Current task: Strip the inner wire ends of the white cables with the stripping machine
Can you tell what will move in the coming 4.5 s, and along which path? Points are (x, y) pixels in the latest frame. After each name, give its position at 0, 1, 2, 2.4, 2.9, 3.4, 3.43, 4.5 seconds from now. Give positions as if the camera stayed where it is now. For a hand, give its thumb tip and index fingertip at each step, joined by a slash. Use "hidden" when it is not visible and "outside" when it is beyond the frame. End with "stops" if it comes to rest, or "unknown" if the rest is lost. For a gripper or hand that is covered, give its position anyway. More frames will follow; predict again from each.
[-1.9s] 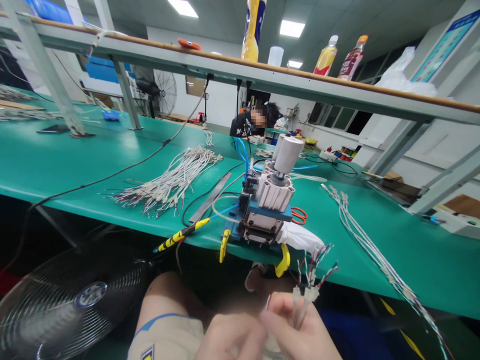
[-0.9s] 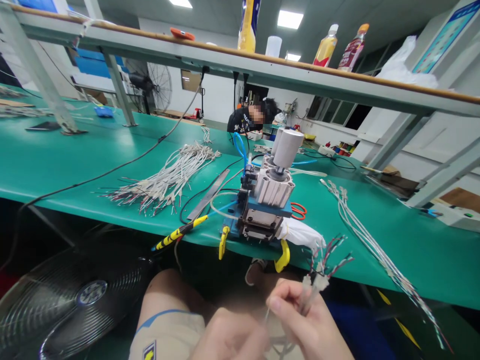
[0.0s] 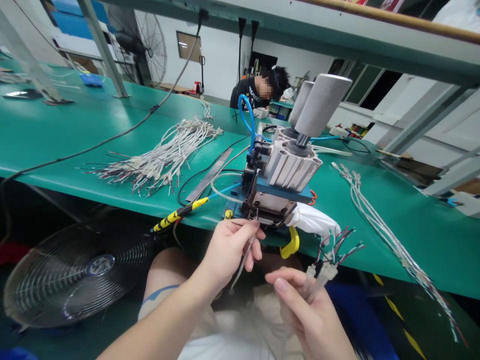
bunch of white cables: (319, 279) (314, 287) (324, 286) (323, 280) (332, 283) (325, 285) (325, 285) (293, 280)
white cable with colored wires: (245, 256) (241, 258) (251, 268) (267, 278) (267, 285) (266, 280) (266, 280) (252, 271)
left hand: (261, 219)/(265, 238) (259, 217)/(265, 237) (265, 247)/(268, 269) (275, 279)/(272, 310) (264, 280)/(267, 290) (271, 282)/(265, 308) (273, 283)/(265, 308) (267, 271)/(261, 279)
right hand: (277, 277)/(268, 281) (272, 285)/(262, 289) (279, 280)/(268, 283) (275, 273)/(268, 273) (276, 275)/(275, 290) (271, 277)/(267, 292) (271, 277)/(268, 293) (264, 282)/(247, 271)

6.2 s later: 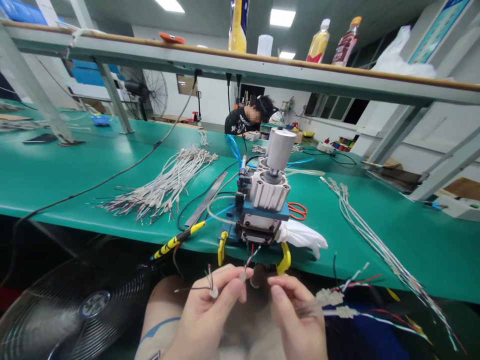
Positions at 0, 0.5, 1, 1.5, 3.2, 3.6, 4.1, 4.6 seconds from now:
bunch of white cables: hidden (322, 298) (318, 299) (315, 297) (313, 300) (317, 293) (308, 291) (322, 295)
white cable with colored wires: (241, 280) (258, 298) (257, 301) (256, 302) (251, 301) (250, 301) (253, 307) (248, 300)
left hand: (241, 278)/(249, 284) (260, 307)/(263, 306) (253, 312)/(262, 297) (248, 314)/(257, 297) (250, 300)/(249, 313) (253, 303)/(247, 308) (259, 310)/(250, 313) (254, 301)/(249, 307)

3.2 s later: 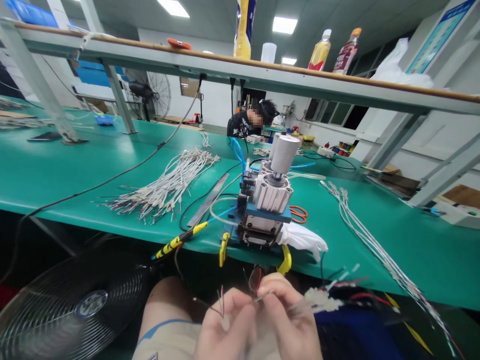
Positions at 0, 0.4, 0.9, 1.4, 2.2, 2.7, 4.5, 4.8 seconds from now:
bunch of white cables: (315, 302) (319, 296) (310, 294) (323, 297) (328, 293) (323, 323) (323, 306) (320, 304)
white cable with colored wires: (253, 302) (253, 302) (255, 308) (251, 301) (256, 308) (254, 301) (260, 316) (263, 315)
left hand: (254, 300)/(251, 314) (256, 303)/(249, 309) (262, 310)/(253, 313) (257, 302)/(251, 308) (259, 310)/(257, 311) (252, 297)/(254, 309) (258, 319)/(266, 319) (259, 320)/(266, 318)
right hand: (266, 293)/(258, 302) (266, 294)/(263, 292) (258, 301)/(262, 312) (267, 293)/(263, 302) (277, 290)/(275, 296) (271, 311)/(262, 322) (268, 304)/(269, 321) (264, 305)/(271, 318)

